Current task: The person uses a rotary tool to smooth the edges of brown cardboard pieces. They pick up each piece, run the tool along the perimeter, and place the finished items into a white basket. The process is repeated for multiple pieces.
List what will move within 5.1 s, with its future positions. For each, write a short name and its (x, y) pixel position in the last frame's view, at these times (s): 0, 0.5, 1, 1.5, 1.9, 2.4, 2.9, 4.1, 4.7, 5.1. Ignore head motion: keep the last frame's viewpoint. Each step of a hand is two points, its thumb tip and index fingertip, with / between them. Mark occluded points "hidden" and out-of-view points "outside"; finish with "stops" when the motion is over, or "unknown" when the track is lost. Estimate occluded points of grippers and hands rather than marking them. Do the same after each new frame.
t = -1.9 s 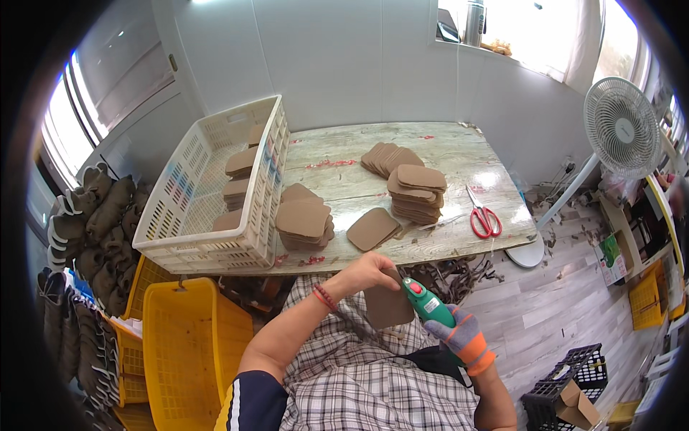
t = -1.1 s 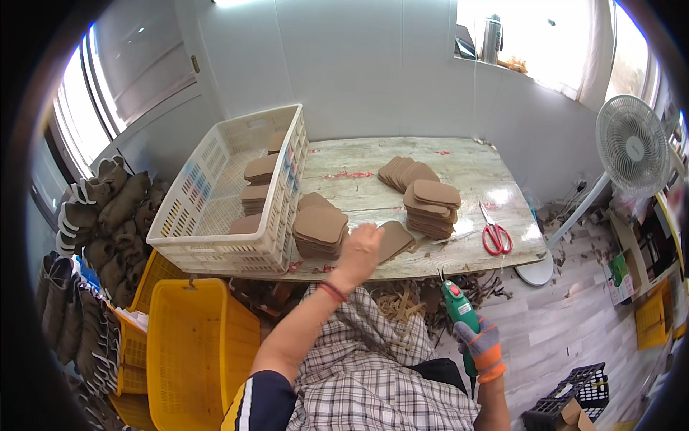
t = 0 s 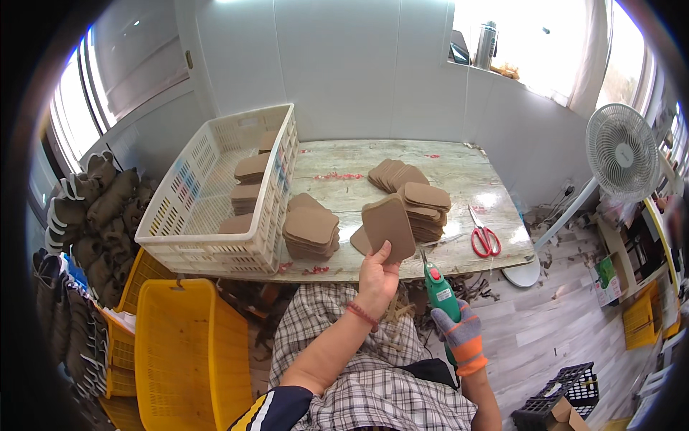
green electric trimming tool: (442, 296) (441, 295) (451, 287) (459, 305) (449, 310) (446, 317) (439, 323) (437, 311) (443, 316) (442, 309)
brown rounded piece: (389, 228) (394, 236) (413, 258) (410, 264) (405, 286) (392, 285) (387, 291) (333, 236) (312, 223) (312, 223)
brown rounded piece: (362, 239) (362, 239) (362, 239) (362, 239) (362, 239) (362, 239) (362, 239) (362, 239) (380, 234) (379, 240)
left hand: (386, 242)/(382, 232) (392, 249)/(390, 238) (410, 270)/(412, 257) (397, 270)/(402, 254) (395, 289)/(403, 275) (384, 276)/(382, 264) (384, 277)/(386, 269) (327, 221)/(329, 210) (368, 246)/(363, 226) (379, 255)/(372, 246)
right hand: (433, 313)/(443, 306) (431, 310)/(440, 303) (441, 299)/(450, 293) (455, 322)/(461, 316) (442, 327)/(452, 319) (443, 333)/(448, 327) (436, 339)/(441, 332) (435, 328)/(441, 320) (438, 330)/(444, 325) (436, 323)/(443, 320)

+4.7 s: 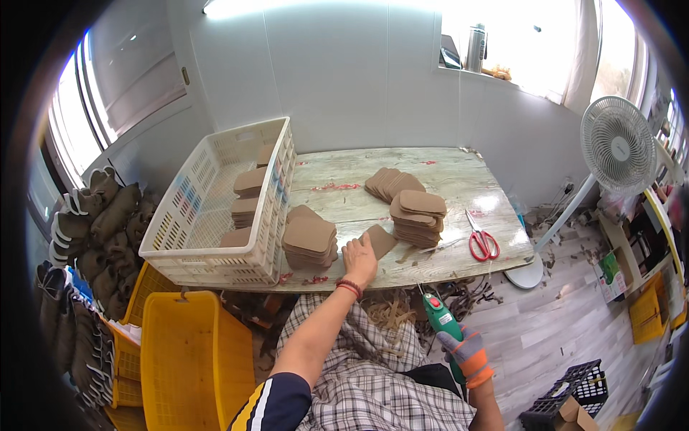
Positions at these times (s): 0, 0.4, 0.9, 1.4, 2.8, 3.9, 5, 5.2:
green electric trimming tool: (442, 321) (442, 315) (441, 304) (446, 296) (454, 317) (437, 325) (423, 319) (432, 308)
brown rounded piece: (377, 242) (375, 248) (389, 244) (405, 257) (405, 283) (385, 297) (388, 326) (361, 289)
left hand: (368, 254)/(362, 234) (378, 262)/(371, 255) (393, 257)/(391, 247) (410, 273)/(410, 261) (393, 294)/(401, 278) (378, 285)/(381, 278) (393, 315)/(400, 301) (355, 280)/(359, 266)
right hand: (438, 335)/(445, 330) (436, 329)/(444, 325) (432, 320)/(442, 312) (437, 313)/(446, 307) (450, 336)/(458, 325) (436, 341)/(441, 333) (420, 335)/(427, 327) (427, 320)/(434, 314)

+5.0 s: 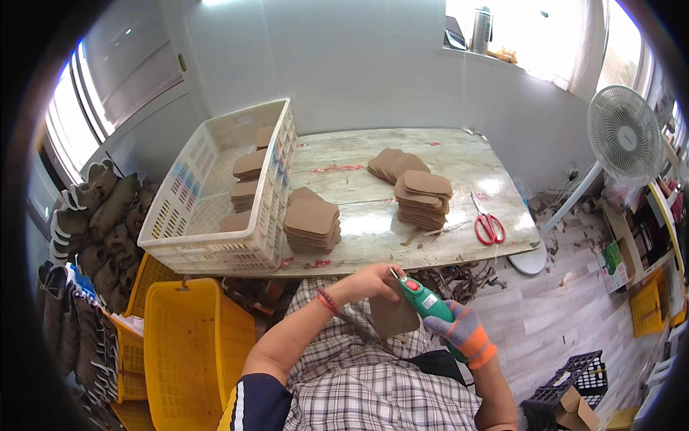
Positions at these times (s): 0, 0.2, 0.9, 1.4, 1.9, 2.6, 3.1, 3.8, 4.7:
green electric trimming tool: (428, 305) (438, 293) (471, 208) stops
brown rounded piece: (393, 311) (366, 274) (316, 214) (316, 214) (316, 214) (316, 214) (316, 214) hidden hidden
stack of brown pieces: (312, 225) (312, 225) (312, 225) (312, 225) (312, 225) (312, 225) (312, 225) (324, 232) (322, 215)
brown rounded piece: hidden hidden hidden hidden hidden hidden (417, 276) (397, 232) (397, 232)
left hand: (398, 300)/(406, 286) (359, 264)/(363, 249) (360, 242)/(369, 232) (389, 275)/(396, 259) (390, 286)/(395, 272) (391, 275)/(397, 258) (302, 226)/(293, 212) (323, 234)/(295, 214) (328, 249)/(301, 214)
right hand: (426, 321)/(432, 313) (433, 306)/(440, 299) (465, 216)/(480, 211) (436, 310)/(438, 304) (433, 321)/(435, 320) (433, 316)/(434, 309) (426, 275)/(422, 267) (343, 208)/(345, 225) (339, 247)/(344, 194)

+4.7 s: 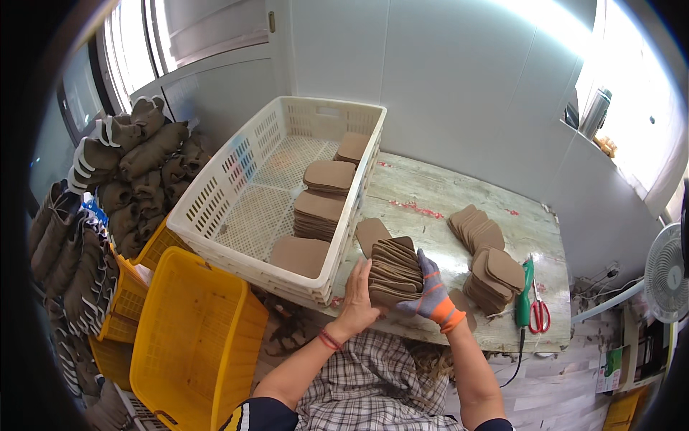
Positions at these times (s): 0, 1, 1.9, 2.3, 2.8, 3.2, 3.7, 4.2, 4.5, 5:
stack of brown pieces: (395, 273) (412, 282) (404, 253) (403, 251) (404, 252) (408, 251) (411, 256) (422, 244) (295, 149) (266, 219)
left hand: (385, 303)/(370, 261) (428, 254)/(414, 256) (419, 226)/(403, 234) (401, 222)/(403, 231) (400, 222)/(398, 226) (401, 282)/(401, 224) (409, 286)/(404, 234) (424, 262)/(406, 202) (281, 160)/(296, 141) (265, 213)/(264, 212)
right hand: (398, 306)/(421, 251) (394, 304)/(422, 285) (392, 272)/(434, 250) (393, 275)/(443, 239) (395, 280)/(438, 238) (402, 274)/(438, 233) (402, 275)/(432, 231) (435, 213)/(455, 187) (459, 258)/(449, 251) (421, 298)/(425, 288)

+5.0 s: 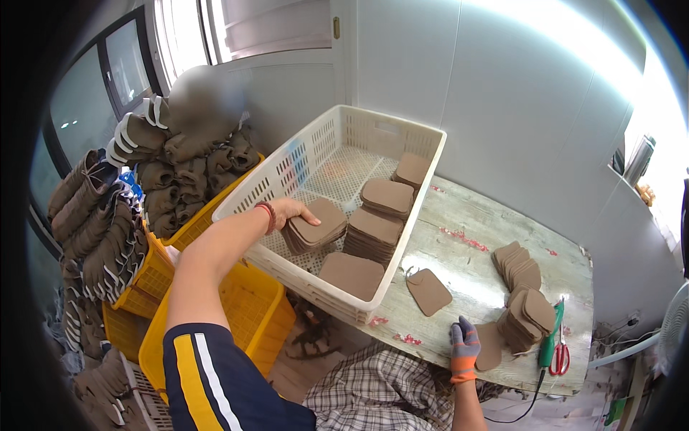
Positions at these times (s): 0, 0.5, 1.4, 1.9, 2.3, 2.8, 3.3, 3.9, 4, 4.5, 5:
green electric trimming tool: (551, 334) (551, 334) (551, 334) (551, 334) (551, 334) (559, 335) (505, 386) (497, 395) (497, 395) (506, 387) (508, 402)
stack of brown pieces: (315, 226) (301, 241) (312, 238) stops
brown rounded piece: (488, 346) (488, 346) (488, 346) (473, 336) (457, 329) (455, 309) (483, 316) (482, 323) (481, 325) (486, 347) (479, 353)
left hand: (318, 222)/(316, 220) (289, 237)/(290, 239) (425, 352)/(429, 351) (465, 345)/(466, 325) (447, 333)/(449, 309) (454, 320)/(450, 310) (481, 328)/(479, 311) (479, 335)/(477, 320) (480, 338)/(478, 323) (483, 360)/(486, 342) (470, 360)/(480, 342)
right hand: (455, 328)/(461, 318) (452, 332)/(458, 321) (496, 365)/(506, 358) (468, 356)/(481, 349) (550, 346)/(559, 340) (552, 342)/(556, 340) (494, 401)/(504, 392) (485, 411)/(496, 398) (485, 411)/(496, 399) (493, 407)/(504, 395) (497, 419)/(506, 406)

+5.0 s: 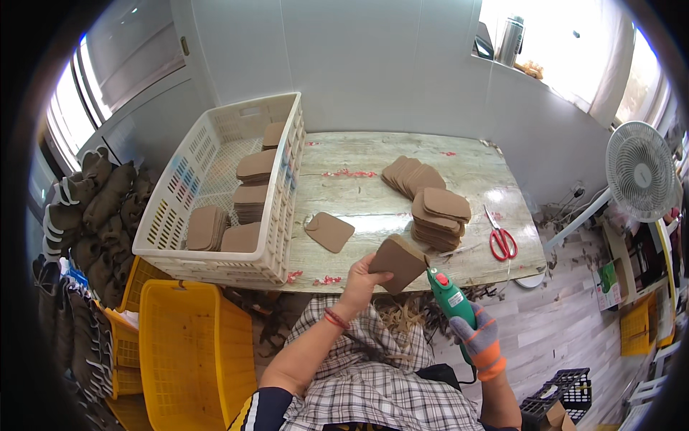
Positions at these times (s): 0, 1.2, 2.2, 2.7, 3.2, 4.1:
green electric trimming tool: (453, 301) (436, 313) (428, 322) (422, 317) (455, 307) (459, 305)
brown rounded piece: (397, 265) (373, 284) (377, 301) (382, 318) (335, 233) (327, 233)
brown rounded piece: (447, 204) (447, 204) (447, 204) (447, 204) (447, 204) (421, 201)
left hand: (392, 276)/(393, 255) (366, 278)/(364, 269) (375, 291)/(377, 286) (386, 310)/(391, 299) (331, 222)/(327, 205) (415, 211)/(404, 206)
right hand: (451, 321)/(456, 306) (437, 332)/(442, 320) (431, 341)/(435, 327) (425, 337)/(429, 322) (448, 324)/(454, 315) (450, 322)/(458, 313)

